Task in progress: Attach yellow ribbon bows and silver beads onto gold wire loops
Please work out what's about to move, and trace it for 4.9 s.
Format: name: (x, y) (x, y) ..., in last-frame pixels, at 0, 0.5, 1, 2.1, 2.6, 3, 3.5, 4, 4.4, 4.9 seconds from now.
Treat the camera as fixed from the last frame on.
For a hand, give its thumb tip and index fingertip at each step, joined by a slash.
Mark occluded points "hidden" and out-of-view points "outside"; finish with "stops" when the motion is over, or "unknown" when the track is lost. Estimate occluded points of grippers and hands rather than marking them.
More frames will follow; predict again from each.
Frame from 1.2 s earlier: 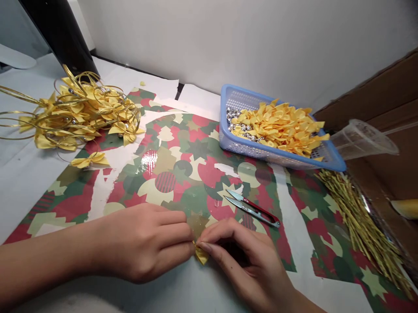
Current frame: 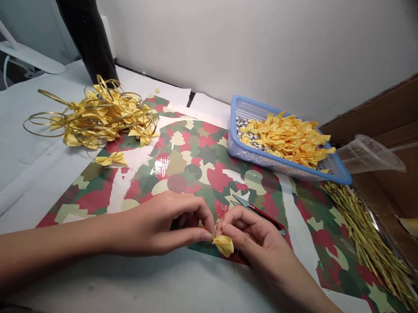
yellow ribbon bow with gold wire: (223, 244) (224, 251) (209, 237) (199, 222) (202, 238) (208, 221) (206, 217) (200, 218) (200, 221) (199, 224)
silver bead: hidden hidden hidden hidden hidden hidden hidden (240, 108) (232, 207) (224, 209)
left hand: (207, 234)/(209, 239) (212, 242)/(213, 245) (211, 236)/(204, 230) (189, 214)/(186, 217) (208, 246)/(213, 256) (209, 234)/(207, 250) (203, 200)/(203, 218) (201, 199)/(199, 213) (202, 203)/(202, 214) (202, 207)/(202, 219)
right hand: (222, 220)/(224, 233) (217, 231)/(221, 247) (216, 242)/(207, 247) (253, 256)/(259, 265) (232, 255)/(234, 253) (222, 238)/(220, 238) (225, 111)/(223, 105) (239, 108)/(238, 106) (234, 215)/(237, 189) (225, 217)/(229, 196)

